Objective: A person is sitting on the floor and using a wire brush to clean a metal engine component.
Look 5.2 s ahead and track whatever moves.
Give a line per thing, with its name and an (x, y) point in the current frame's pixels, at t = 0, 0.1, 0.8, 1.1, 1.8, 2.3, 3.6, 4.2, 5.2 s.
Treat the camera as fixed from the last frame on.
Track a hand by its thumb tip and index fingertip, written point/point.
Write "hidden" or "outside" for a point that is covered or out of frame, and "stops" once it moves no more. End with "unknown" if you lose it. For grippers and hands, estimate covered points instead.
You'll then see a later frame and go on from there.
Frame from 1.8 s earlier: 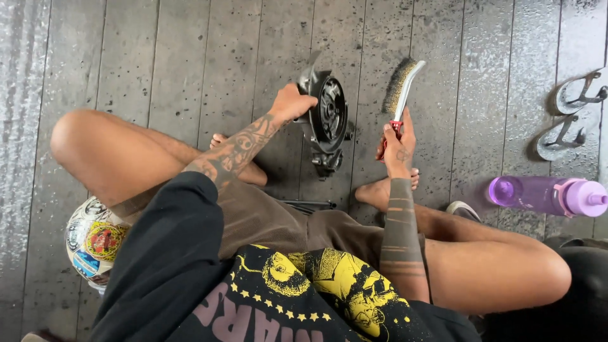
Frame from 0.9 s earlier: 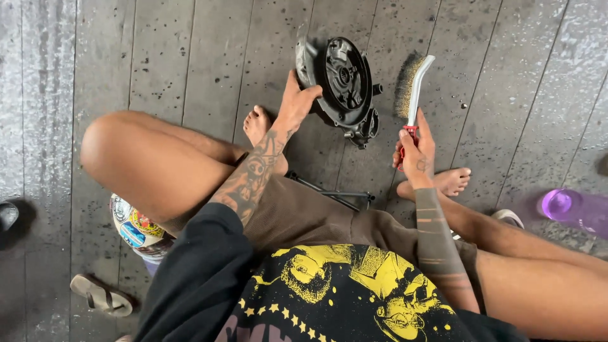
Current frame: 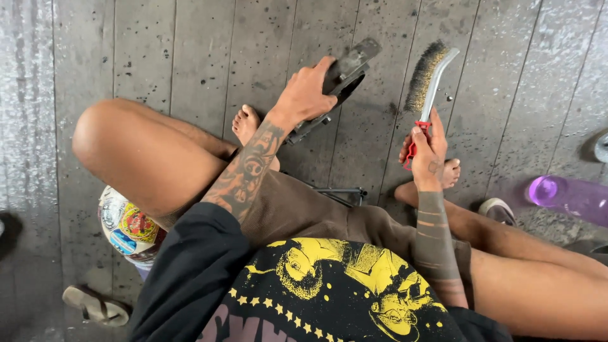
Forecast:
dark metal engine casing: (340, 84) (341, 84) (354, 80) (355, 90) (357, 101) (355, 103) (349, 97) (355, 93) (348, 97)
wire brush with red handle: (425, 100) (413, 104) (436, 115) (395, 95) (396, 95) (395, 98) (390, 98) (415, 88) (395, 99)
left hand: (328, 97)/(334, 59) (329, 99)/(333, 62) (353, 94)/(350, 60) (351, 109)/(356, 73) (352, 125)/(358, 90) (350, 125)/(354, 90) (343, 118)/(349, 81) stops
right hand: (417, 129)/(431, 104) (405, 133)/(418, 109) (431, 143)/(438, 125) (407, 128)/(410, 109) (409, 128)/(407, 106) (405, 133)/(407, 108) (404, 134)/(404, 111) (420, 125)/(425, 102) (402, 136)/(405, 117)

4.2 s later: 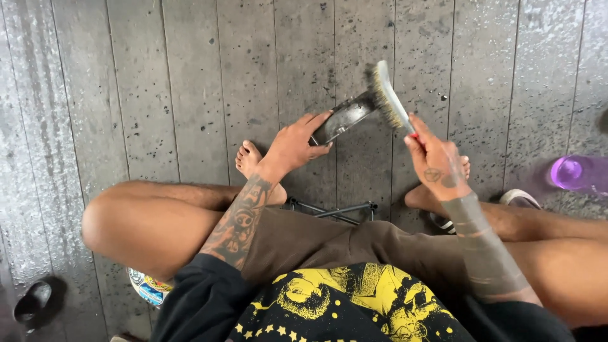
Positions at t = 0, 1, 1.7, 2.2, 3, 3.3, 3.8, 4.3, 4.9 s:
dark metal engine casing: (339, 122) (333, 126) (344, 141) (342, 148) (342, 140) (337, 134) (337, 126) (339, 121) (341, 129)
wire brush with red handle: (396, 106) (378, 121) (380, 119) (372, 136) (376, 127) (382, 119) (384, 108) (404, 96) (379, 110)
left hand: (331, 149)/(330, 113) (333, 146)/(331, 111) (339, 164)/(346, 128) (345, 170)/(344, 140) (344, 159)/(342, 126) (339, 154)/(338, 119) (335, 148)/(334, 115) (326, 151)/(327, 114) (324, 154)/(333, 119)
right hand: (408, 141)/(409, 118) (392, 155)/(392, 135) (406, 144)/(396, 123) (400, 160)/(390, 141) (398, 156)/(394, 133) (401, 152)/(397, 130) (400, 144)/(399, 122) (419, 128)/(420, 115) (401, 125)/(398, 117)

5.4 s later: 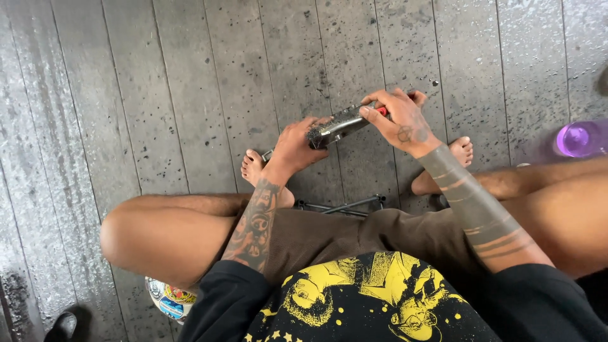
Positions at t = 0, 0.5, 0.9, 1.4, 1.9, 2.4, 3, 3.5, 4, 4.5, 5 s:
dark metal engine casing: (331, 131) (338, 137) (333, 122) (332, 125) (334, 127) (339, 127) (335, 126) (334, 123) (329, 118) (333, 119) (340, 121)
wire brush with red handle: (356, 117) (423, 98) (414, 102) (414, 107) (410, 104) (405, 99) (368, 119) (390, 103) (399, 94) (402, 94) (371, 119)
left hand: (331, 155)/(326, 122) (326, 158)/(333, 124) (320, 149)/(323, 114) (320, 150)/(323, 115) (322, 150)/(326, 116) (328, 152)/(332, 117) (325, 149)/(332, 116) (325, 143)/(330, 110) (320, 141)/(322, 107) (323, 141)/(327, 108) (329, 144)/(333, 110)
right hand: (362, 107)/(366, 104) (425, 89)/(439, 90) (418, 100)/(431, 95) (417, 102)/(440, 92) (416, 102)/(440, 91) (410, 94)/(432, 84) (370, 113)/(385, 91) (393, 95)/(411, 80) (403, 87)/(423, 74) (406, 86)/(431, 73) (373, 112)/(389, 90)

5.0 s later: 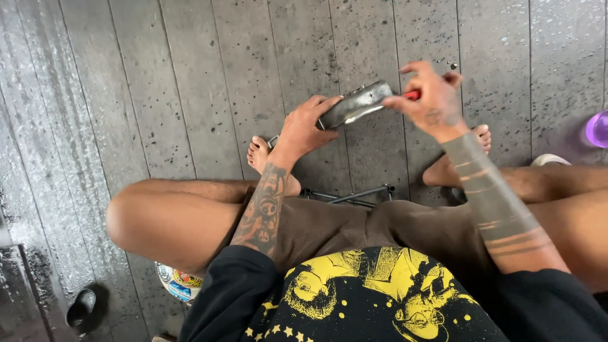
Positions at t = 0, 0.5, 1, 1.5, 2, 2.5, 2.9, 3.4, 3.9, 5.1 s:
dark metal engine casing: (347, 107) (345, 108) (351, 123) (346, 120) (348, 118) (333, 130) (311, 128) (290, 129) (287, 128) (295, 79)
wire brush with red handle: (380, 106) (389, 99) (415, 90) (420, 85) (387, 110) (411, 105) (405, 114) (387, 108) (365, 132) (339, 90)
left hand: (335, 132)/(340, 96) (333, 132)/(340, 97) (343, 143)/(350, 109) (337, 140)/(343, 105) (341, 141)/(348, 105) (313, 137)/(329, 113) (284, 125)/(309, 114) (263, 144)/(286, 114) (284, 132)/(249, 125) (271, 70)/(271, 86)
right hand: (382, 99)/(401, 75) (390, 90)/(407, 67) (419, 80)/(446, 64) (426, 75)/(455, 67) (389, 105)/(408, 82) (412, 97)/(432, 88) (413, 106)/(436, 95) (397, 110)/(408, 114) (378, 151)/(382, 134) (351, 119)/(350, 93)

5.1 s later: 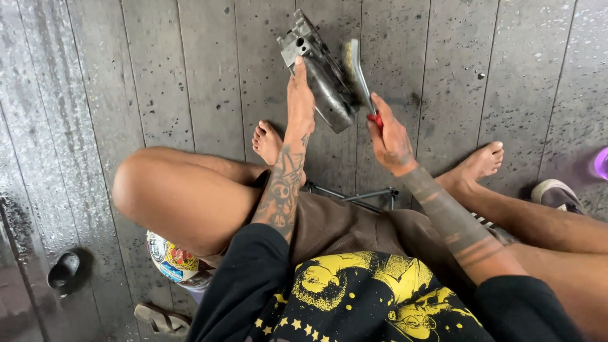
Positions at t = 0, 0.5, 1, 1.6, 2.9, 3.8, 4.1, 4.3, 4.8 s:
dark metal engine casing: (319, 72) (326, 67) (327, 73) (329, 68) (331, 78) (329, 79) (332, 81) (331, 81) (317, 85)
wire brush with red handle: (363, 90) (371, 118) (364, 118) (364, 103) (364, 108) (372, 125) (358, 95) (368, 132) (354, 110)
left hand: (298, 61)/(290, 74) (309, 47)/(301, 52) (306, 46)/(299, 50) (308, 41)/(301, 39) (314, 51)/(293, 38) (310, 52)/(290, 38) (316, 61)/(294, 44) (315, 58)/(293, 42) (296, 60)/(277, 51)
right hand: (370, 123)/(375, 96) (382, 148)/(382, 123) (374, 150)/(374, 126) (374, 135)/(375, 111) (370, 140)/(373, 120) (387, 156)/(386, 129) (365, 129)/(367, 105) (379, 164)/(380, 139) (372, 149)/(368, 120)

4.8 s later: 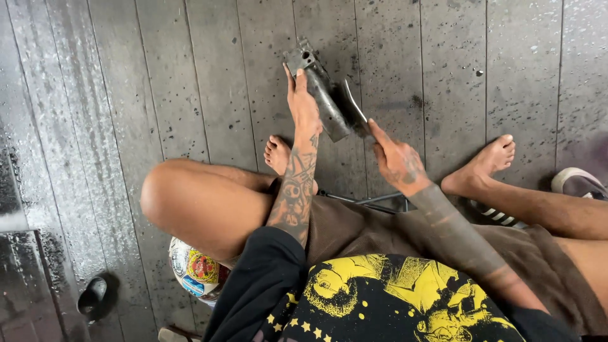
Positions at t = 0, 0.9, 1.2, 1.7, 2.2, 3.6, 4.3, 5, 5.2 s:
dark metal engine casing: (321, 91) (308, 88) (314, 87) (325, 89) (316, 88) (312, 87) (324, 83) (327, 88) (317, 92)
wire brush with red handle: (358, 112) (349, 124) (343, 97) (352, 112) (357, 121) (347, 108) (370, 120) (361, 95) (366, 126)
left hand: (299, 70)/(282, 65) (287, 76)/(282, 73) (297, 72)/(287, 66) (305, 69)/(288, 57) (291, 71)/(280, 67) (286, 71)/(273, 66) (303, 64)/(286, 55) (303, 67)/(293, 60) (289, 69)/(283, 63)
right hand: (379, 147)/(372, 120) (375, 151)/(365, 129) (364, 130)/(355, 102) (369, 144)/(365, 120) (378, 153)/(371, 126) (364, 140)/(360, 115) (384, 153)/(383, 127) (368, 128)/(370, 104) (378, 156)/(378, 133)

